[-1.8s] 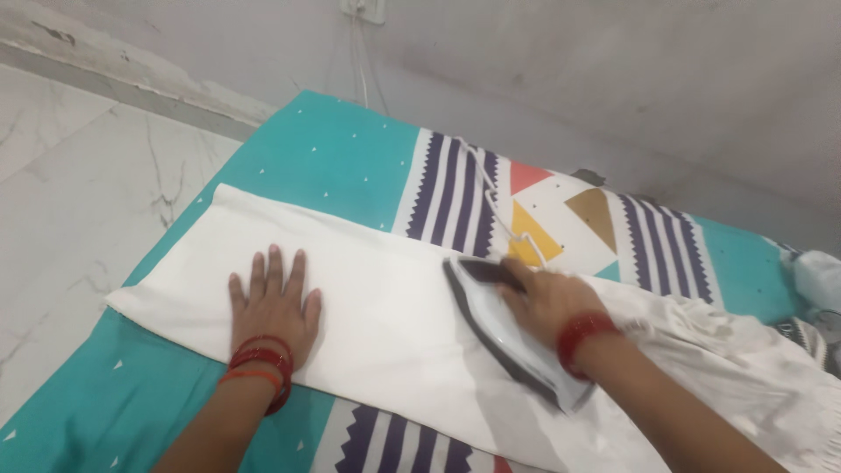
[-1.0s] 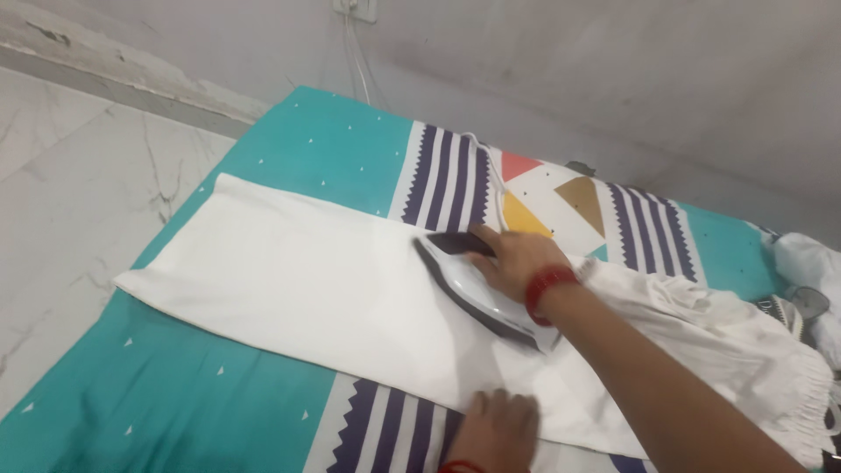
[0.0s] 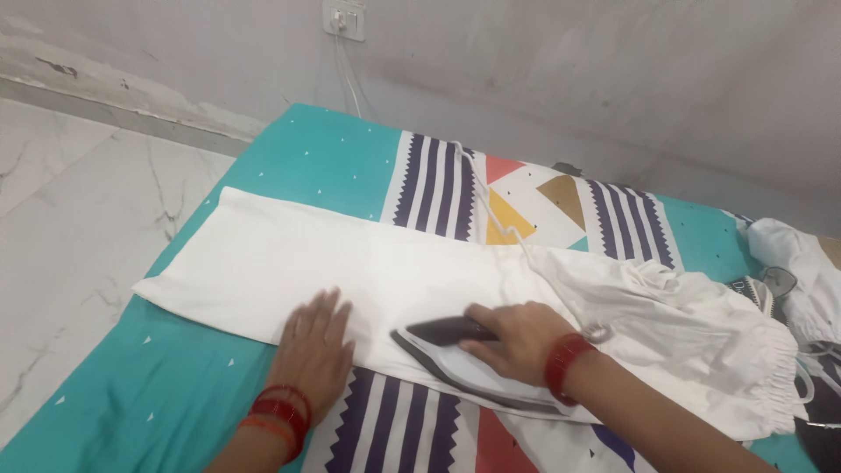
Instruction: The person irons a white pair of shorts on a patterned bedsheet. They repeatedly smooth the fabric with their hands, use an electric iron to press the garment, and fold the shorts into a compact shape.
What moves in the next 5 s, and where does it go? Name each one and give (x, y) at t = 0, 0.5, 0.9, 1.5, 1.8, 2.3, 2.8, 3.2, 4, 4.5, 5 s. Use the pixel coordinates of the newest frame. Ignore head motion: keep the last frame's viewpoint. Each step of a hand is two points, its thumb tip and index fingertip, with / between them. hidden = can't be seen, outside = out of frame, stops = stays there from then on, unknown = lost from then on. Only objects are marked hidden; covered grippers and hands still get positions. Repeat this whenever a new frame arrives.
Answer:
black and white electric iron: (480, 361) (403, 327) (321, 316) (477, 379) (386, 344) (359, 338) (481, 342) (470, 259) (527, 343) (473, 271) (472, 345)
white drawstring pants: (460, 292) (447, 263) (464, 293) (463, 294) (478, 289) (482, 296) (432, 296) (429, 287) (448, 301) (420, 294) (413, 289)
left hand: (350, 344)/(346, 303) (221, 315)/(192, 283) (192, 316)/(178, 282) (208, 318)/(178, 282) (212, 316)/(155, 281) (210, 331)/(188, 296) (387, 292)/(372, 251) (393, 294)/(384, 255) (406, 240)/(403, 228) (397, 228)/(392, 220) (363, 275)/(356, 238)
right hand: (465, 343)/(473, 320) (387, 311)/(397, 288) (298, 299)/(317, 278) (465, 365)/(466, 334) (373, 327)/(386, 301) (340, 324)/(354, 294) (476, 303)/(477, 260) (469, 217)/(466, 195) (525, 307)/(523, 274) (467, 232)/(466, 209) (468, 311)/(467, 277)

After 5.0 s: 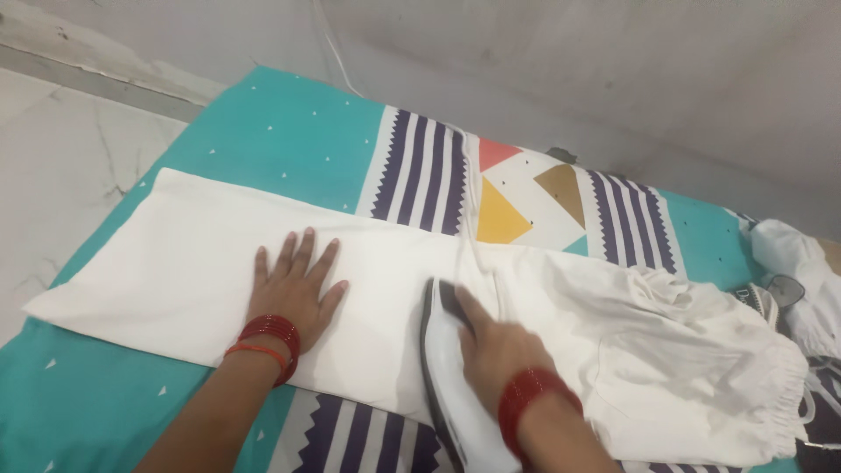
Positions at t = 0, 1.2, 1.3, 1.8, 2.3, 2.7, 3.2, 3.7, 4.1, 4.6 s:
black and white electric iron: (467, 374) (440, 367) (444, 401) (312, 391) (442, 418) (494, 376) (474, 260) (526, 386) (523, 359) (391, 239)
white drawstring pants: (401, 309) (407, 277) (413, 302) (426, 292) (439, 312) (408, 320) (405, 321) (430, 323) (423, 323) (395, 316)
left hand: (343, 282)/(336, 238) (314, 277)/(312, 238) (290, 285)/(297, 247) (69, 305)/(64, 267) (181, 303)/(182, 247) (352, 307)/(340, 268) (350, 309)/(340, 266) (345, 313)/(335, 270) (339, 284)/(328, 241) (223, 249)/(199, 217)
right hand: (463, 335)/(464, 291) (432, 340)/(403, 300) (445, 390)/(406, 347) (291, 379)/(259, 343) (425, 394)/(390, 351) (487, 328)/(477, 287) (470, 217)/(469, 190) (527, 337)/(524, 292) (515, 312)/(535, 272) (369, 216)/(373, 186)

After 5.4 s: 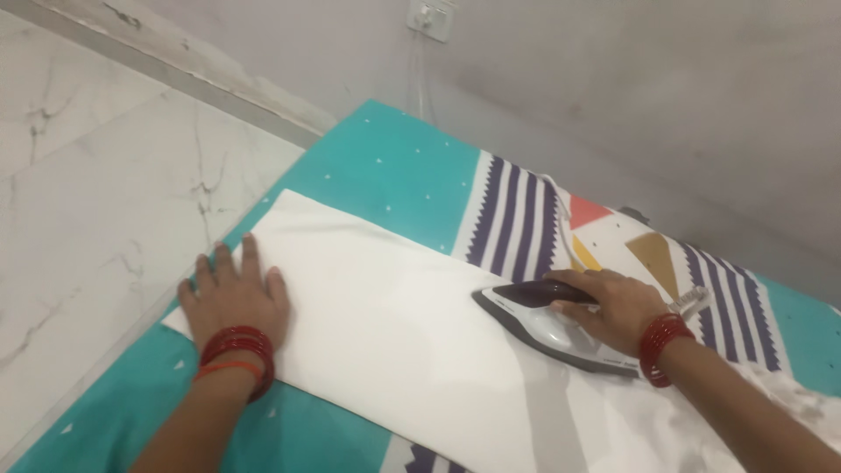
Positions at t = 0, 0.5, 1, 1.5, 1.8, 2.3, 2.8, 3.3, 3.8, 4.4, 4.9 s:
black and white electric iron: (562, 326) (360, 225) (422, 255) (516, 305) (385, 244) (392, 249) (514, 318) (374, 241) (429, 274) (528, 236) (458, 137)
white drawstring pants: (486, 381) (440, 337) (467, 359) (469, 379) (460, 347) (460, 357) (471, 382) (442, 346) (470, 371) (485, 348) (451, 317)
left hand: (272, 273)/(243, 236) (274, 271)/(232, 240) (271, 274)/(242, 237) (283, 282)/(270, 238) (280, 276)/(253, 237) (282, 279)/(247, 240) (275, 281)/(241, 241) (281, 276)/(248, 238) (276, 278)/(244, 238) (283, 277)/(254, 238) (284, 275)/(253, 237)
right hand: (555, 305)/(553, 277) (337, 194)/(347, 173) (404, 228)/(413, 201) (511, 282)/(515, 253) (359, 214)/(370, 187) (362, 215)/(377, 201) (503, 293)/(507, 265) (349, 208)/(362, 191) (410, 247)/(417, 221) (530, 208)/(547, 196) (461, 152)/(485, 148)

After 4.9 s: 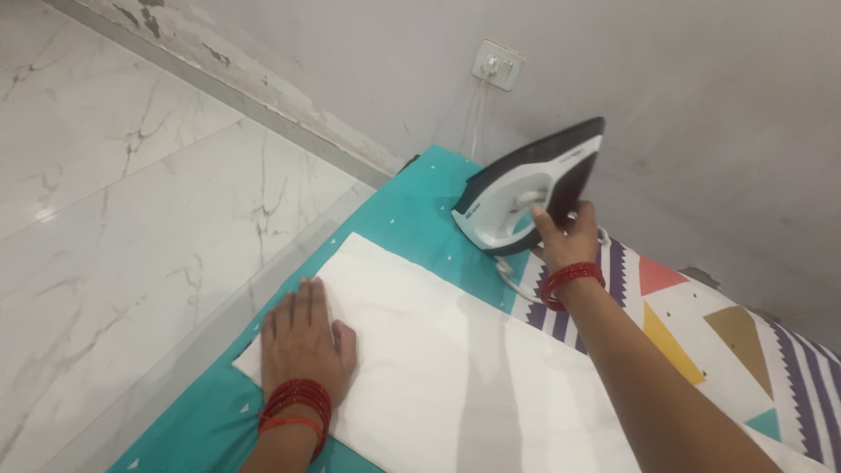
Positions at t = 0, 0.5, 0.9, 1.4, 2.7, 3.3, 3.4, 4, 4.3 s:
white drawstring pants: (513, 394) (545, 420) (519, 401) (501, 418) (537, 440) (536, 432) (536, 434) outside (589, 466)
left hand: (334, 325)/(307, 281) (349, 322)/(289, 299) (223, 269)/(198, 234) (320, 420)/(331, 379) (406, 299)/(431, 282) (398, 268)/(397, 261) (406, 279)/(404, 263) (523, 417)/(519, 357) outside/(562, 423)
right hand: (534, 207)/(559, 203) (598, 355)/(600, 318) (597, 323)/(602, 308) (550, 453)/(548, 405) (830, 374)/outside (692, 367)/(695, 342) (683, 354)/(695, 330) outside outside/(639, 466)

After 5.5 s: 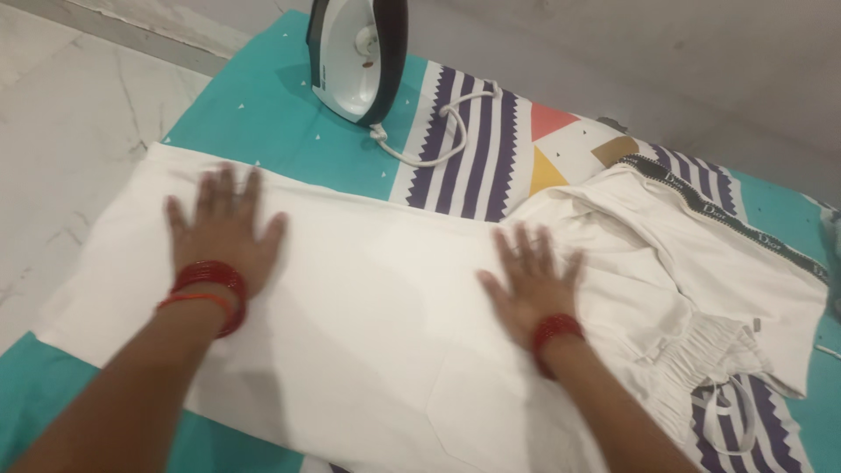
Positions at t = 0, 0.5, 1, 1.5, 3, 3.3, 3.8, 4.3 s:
black and white electric iron: (357, 50) (357, 50) (357, 50) (357, 50) (505, 229) (495, 311) (341, 243) (408, 261)
white drawstring pants: (420, 315) (435, 307) (439, 349) (444, 300) (394, 320) (363, 321) (335, 321) (365, 338)
left hand: (281, 220)/(255, 172) (395, 341)/(374, 280) (257, 335)/(231, 266) (375, 325)/(362, 262) (294, 276)/(273, 232) (239, 179)/(253, 171) (193, 142)/(201, 142) (223, 254)/(212, 206)
right hand: (483, 276)/(501, 231) (409, 400)/(441, 335) outside/(578, 415) (417, 408)/(420, 332) (498, 206)/(507, 183) (500, 298)/(511, 263) (302, 205)/(289, 169) (378, 219)/(368, 181)

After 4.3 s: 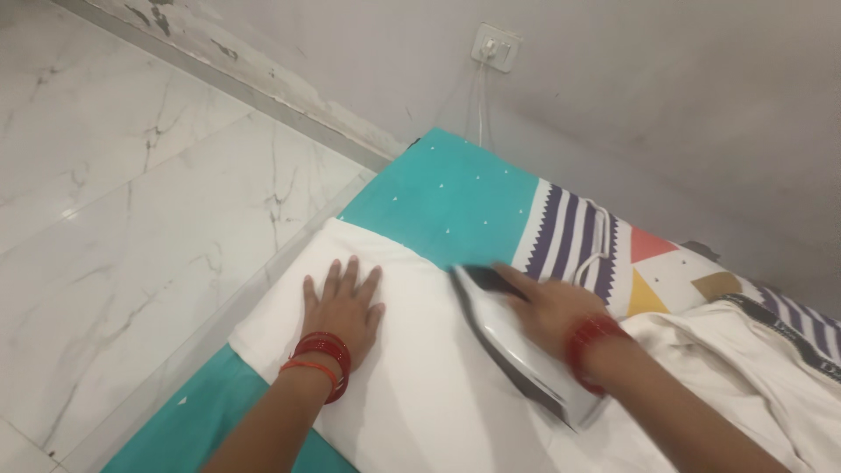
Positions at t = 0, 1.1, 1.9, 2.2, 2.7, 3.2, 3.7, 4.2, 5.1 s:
black and white electric iron: (523, 339) (471, 331) (433, 399) (348, 351) outside (352, 414) outside outside outside
white drawstring pants: (480, 401) (539, 426) (551, 345) (542, 356) (514, 378) (545, 380) (537, 387) (559, 411) (583, 396)
left hand: (377, 306)/(373, 266) (350, 331)/(333, 284) (284, 325)/(235, 316) (279, 342)/(224, 329) (263, 342)/(242, 329) (265, 341)/(252, 328) (253, 343)/(228, 323) (444, 385)/(438, 328) outside/(596, 426)
right hand: (514, 302)/(504, 269) (453, 295)/(441, 262) (428, 367)/(406, 324) (333, 310)/(327, 274) outside/(499, 442) (341, 370)/(332, 325) outside/(514, 470) outside outside/(686, 434)

